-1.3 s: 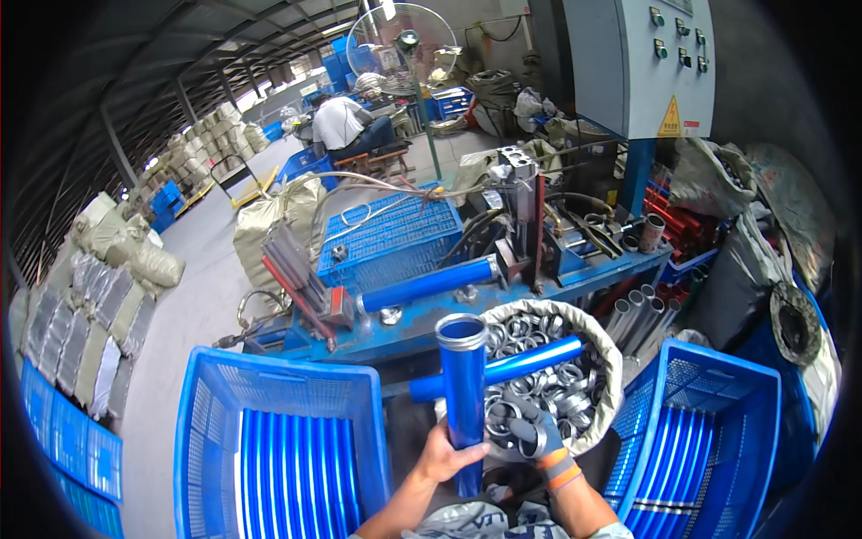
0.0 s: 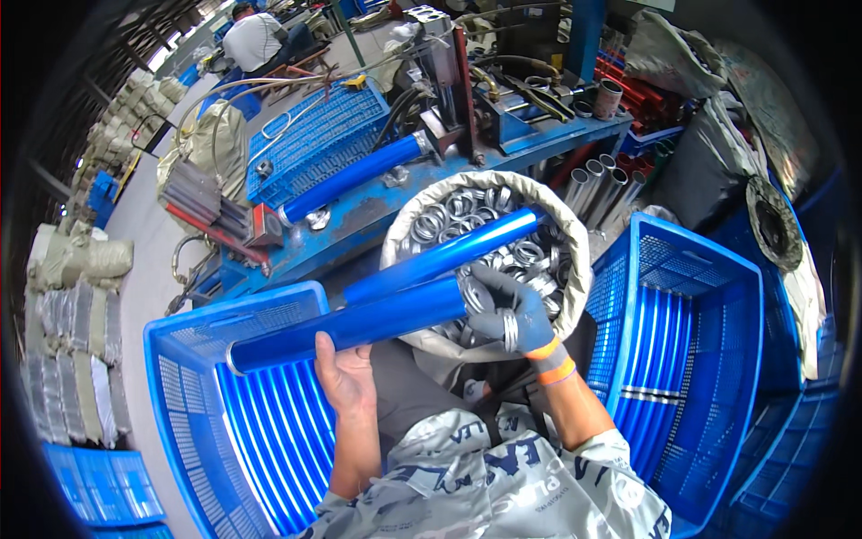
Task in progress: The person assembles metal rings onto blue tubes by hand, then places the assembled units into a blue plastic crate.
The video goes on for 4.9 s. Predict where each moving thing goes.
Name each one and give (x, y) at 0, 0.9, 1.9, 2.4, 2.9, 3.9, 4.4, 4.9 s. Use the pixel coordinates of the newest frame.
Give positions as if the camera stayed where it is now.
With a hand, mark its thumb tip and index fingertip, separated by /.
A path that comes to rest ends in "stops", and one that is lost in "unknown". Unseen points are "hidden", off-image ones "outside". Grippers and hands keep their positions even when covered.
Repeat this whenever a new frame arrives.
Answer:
blue metal tube: (350, 327) (342, 324) (269, 338) (196, 276) (348, 174) stops
blue metal tube: (353, 178) (353, 178) (336, 180) (408, 57) (670, 181) (678, 347) (643, 330) hidden
blue metal tube: (444, 256) (444, 256) (444, 256) (444, 256) (444, 256) (444, 256) (461, 242) (442, 215)
silver metal ring: (470, 294) (461, 290) (338, 287) (279, 266) hidden hidden hidden hidden
left hand: (318, 336)/(328, 310) (331, 330)/(331, 307) (242, 363)/(256, 338) (232, 280)/(216, 264) (355, 185)/(350, 158) (367, 190)/(356, 155) (440, 281)/(444, 239) (420, 263)/(415, 216)
right hand: (478, 324)/(478, 269) (468, 306)/(459, 265) (373, 177)/(361, 152) (424, 154)/(431, 114) (608, 264)/(612, 235) (649, 385)/(672, 380) (613, 359)/(635, 348) (641, 280)/(649, 269)

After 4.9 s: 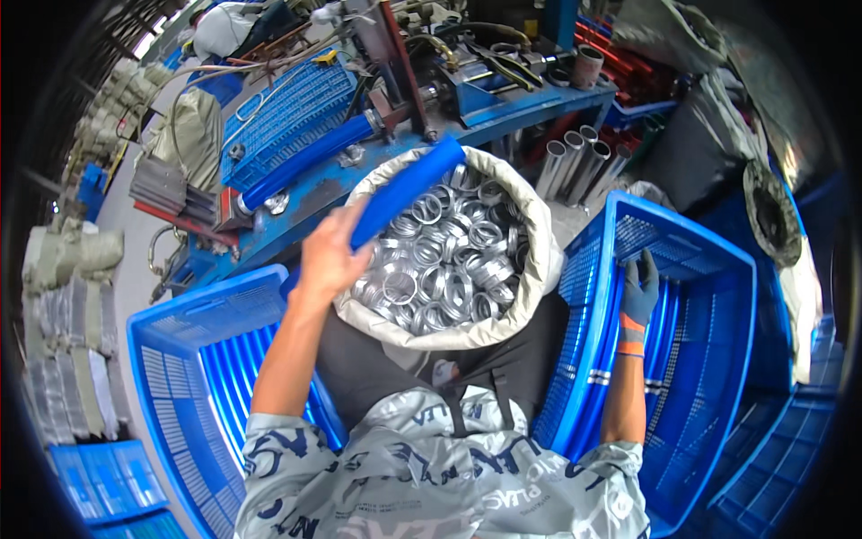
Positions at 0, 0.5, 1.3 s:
blue metal tube: (401, 193) (312, 227) (330, 248)
left hand: (368, 246)/(360, 197) (289, 294)/(259, 255) (290, 305)/(271, 266)
right hand: (631, 267)/(642, 255) (361, 277)/(356, 247) (381, 259)/(388, 243)

